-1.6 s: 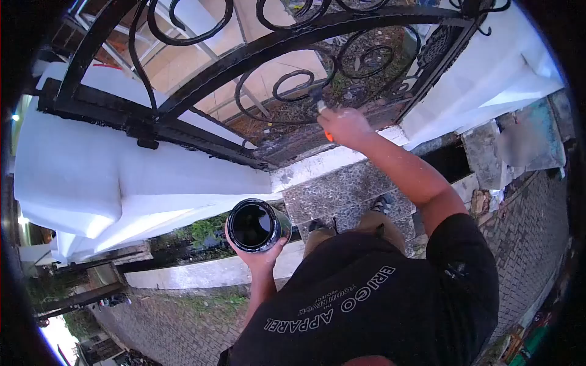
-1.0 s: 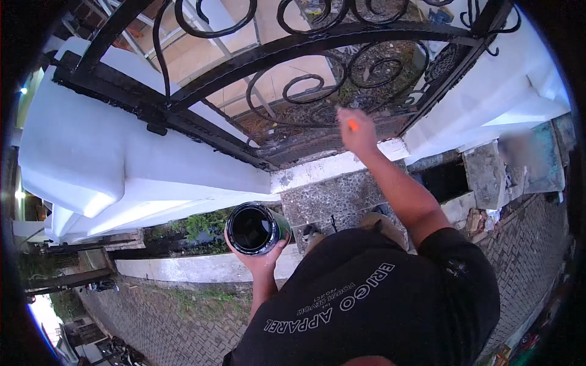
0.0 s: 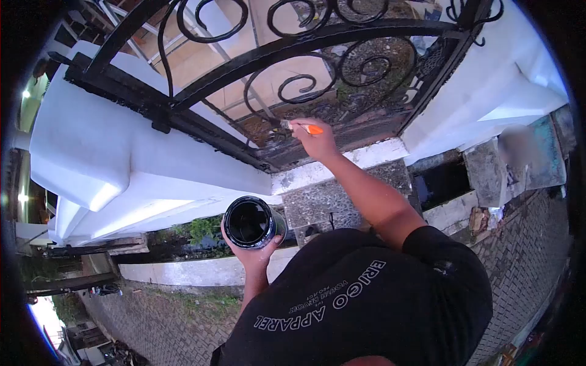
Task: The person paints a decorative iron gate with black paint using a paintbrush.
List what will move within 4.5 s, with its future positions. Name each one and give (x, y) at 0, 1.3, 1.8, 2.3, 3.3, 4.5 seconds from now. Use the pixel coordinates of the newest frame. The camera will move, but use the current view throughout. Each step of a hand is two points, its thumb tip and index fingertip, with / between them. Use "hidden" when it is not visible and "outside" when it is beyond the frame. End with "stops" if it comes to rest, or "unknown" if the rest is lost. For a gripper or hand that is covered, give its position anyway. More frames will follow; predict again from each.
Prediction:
open can of black paint: (252, 222) (328, 172) (318, 171) (305, 173) (219, 227) hidden
paintbrush with orange-tipped handle: (295, 126) (366, 138) (387, 129) (384, 168) (316, 98) (337, 82)
left hand: (280, 238)/(225, 215) (340, 199)/(298, 156) (334, 195)/(290, 156) (326, 195)/(277, 161) (243, 239)/(198, 221) unknown
right hand: (295, 129)/(295, 123) (359, 132)/(363, 127) (398, 110)/(395, 108) (407, 178)/(400, 175) (319, 101)/(316, 95) (347, 78)/(344, 78)

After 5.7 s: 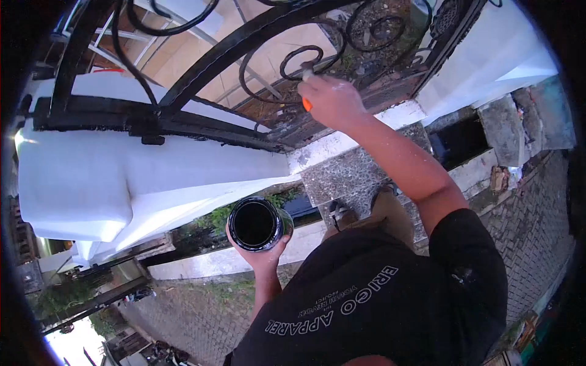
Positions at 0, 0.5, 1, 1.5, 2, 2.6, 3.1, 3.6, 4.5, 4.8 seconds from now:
open can of black paint: (257, 224) (252, 221) (253, 216) (254, 215) (258, 213) (258, 217) (255, 224) (261, 226) (313, 216) (342, 179)
paintbrush with orange-tipped handle: (308, 84) (314, 87) (322, 77) (318, 75) (318, 72) (316, 79) (294, 85) (298, 108) (412, 120) (468, 137)
left hand: (287, 237)/(229, 218) (275, 238)/(230, 214) (274, 234)/(236, 208) (274, 231)/(235, 207) (277, 231)/(239, 204) (278, 235)/(238, 208) (276, 240)/(233, 217) (284, 243)/(240, 219) (351, 226)/(279, 216) (373, 196)/(315, 161)
right hand: (316, 99)/(308, 92) (326, 104)/(319, 97) (338, 93)/(325, 85) (331, 93)/(320, 86) (335, 92)/(326, 83) (312, 78)/(313, 76) (301, 93)/(291, 91) (307, 108)/(303, 107) (410, 125)/(408, 116) (467, 137)/(467, 134)

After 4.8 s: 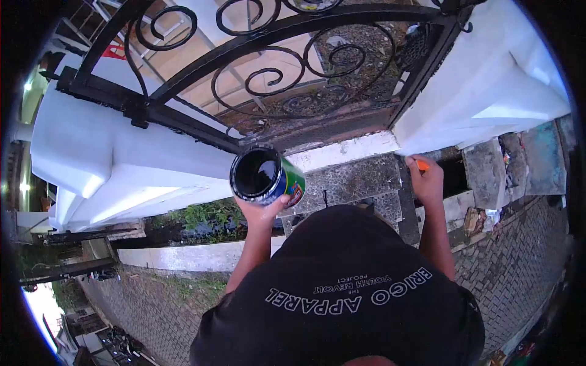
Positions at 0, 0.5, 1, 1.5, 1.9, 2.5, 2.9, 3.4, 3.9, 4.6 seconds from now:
open can of black paint: (264, 177) (300, 174) (295, 178) (309, 160) (329, 158) (264, 172) (230, 180) (201, 195) (204, 199) (196, 207)
paintbrush with orange-tipped handle: (412, 161) (374, 175) (323, 169) (366, 166) (403, 158) (380, 146) (310, 120) (319, 68) (246, 96) (285, 102)
left hand: (284, 193)/(249, 161) (311, 197)/(271, 151) (303, 196)/(274, 161) (320, 185)/(282, 142) (346, 180)/(301, 144) unknown
right hand: (409, 161)/(412, 159) (403, 170)/(404, 167) (315, 160)/(321, 160) (376, 176)/(373, 169) (425, 170)/(415, 165) (395, 132)/(392, 133) (330, 117)/(322, 114) (316, 66)/(317, 64) (246, 100)/(245, 96) (288, 104)/(288, 99)

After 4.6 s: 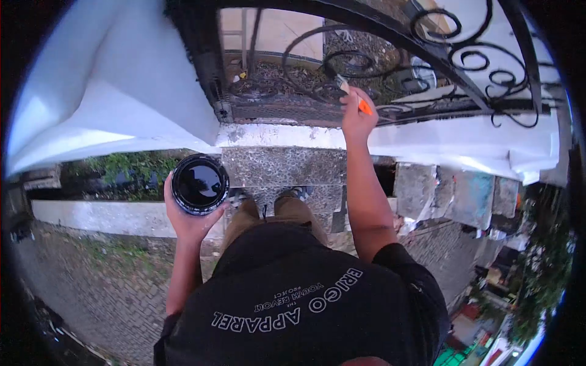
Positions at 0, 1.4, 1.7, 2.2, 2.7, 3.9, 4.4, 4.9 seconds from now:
open can of black paint: (200, 184) (225, 189) (235, 186) (259, 170) (232, 166) (236, 176) (259, 171) (214, 175)
paintbrush with orange-tipped handle: (349, 91) (335, 82) (371, 91) (385, 86) (404, 82) (404, 88) (407, 109) (385, 88)
left hand: (225, 204)/(173, 171) (252, 214)/(192, 170) (264, 213)/(204, 167) (286, 200)/(225, 147) (261, 197)/(199, 147) (263, 205)/(198, 150) (287, 196)/(229, 139) (239, 203)/(186, 152)
right hand: (354, 95)/(352, 90) (328, 90)/(332, 80) (372, 92)/(375, 88) (382, 91)/(382, 86) (403, 83)/(406, 77) (408, 95)/(405, 90) (398, 112)/(411, 111) (377, 91)/(389, 87)

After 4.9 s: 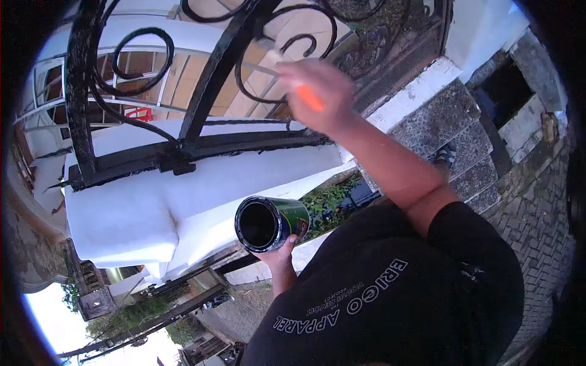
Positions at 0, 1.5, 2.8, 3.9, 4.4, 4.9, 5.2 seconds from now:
open can of black paint: (269, 224) (299, 189) (278, 194) (287, 219) stops
paintbrush with orange-tipped handle: (286, 73) (316, 125) (330, 103) (253, 120) (239, 94) (257, 129) (261, 125)
left hand: (291, 235)/(249, 219) (332, 204)/(264, 186) (308, 205)/(253, 193) (307, 228)/(266, 219) (305, 231)/(267, 219) stops
right hand: (290, 82)/(282, 72) (294, 76)/(298, 89) (333, 72)/(327, 87) (262, 123)/(255, 122) (231, 97)/(235, 87) (266, 134)/(262, 135) (277, 132)/(269, 134)

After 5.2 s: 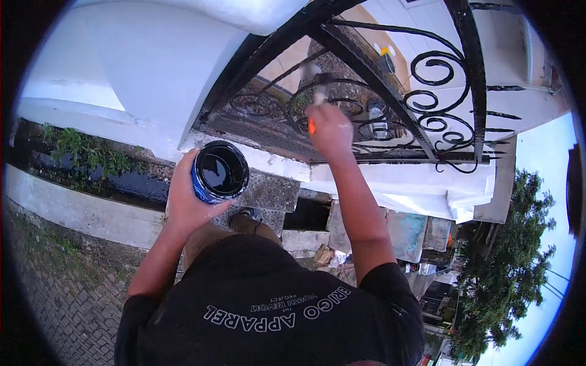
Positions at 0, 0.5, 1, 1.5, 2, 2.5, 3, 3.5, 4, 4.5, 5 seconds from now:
open can of black paint: (220, 172) (212, 172) (206, 171) (207, 173) (206, 174) (221, 177) (282, 200) (339, 198) (353, 194) (336, 190) (339, 191)
paintbrush with orange-tipped handle: (318, 102) (360, 98) (328, 112) (346, 100) (338, 108) (351, 115) (358, 136) (365, 198) (403, 206) (384, 202) (373, 190)
left hand: (229, 199)/(195, 149) (224, 199)/(185, 150) (218, 198)/(176, 150) (219, 200)/(181, 152) (220, 202)/(179, 154) (234, 203)/(192, 155) (299, 222)/(255, 184) (350, 218)/(323, 180) (344, 212)/(358, 176) (320, 200)/(347, 174) (322, 206)/(345, 176)
right hand: (313, 118)/(311, 112) (369, 101)/(367, 100) (320, 113)/(325, 110) (341, 99)/(344, 94) (330, 104)/(330, 100) (344, 116)/(343, 108) (360, 143)/(362, 137) (367, 198)/(363, 196) (410, 209)/(410, 206) (384, 199)/(385, 198) (387, 183)/(385, 181)

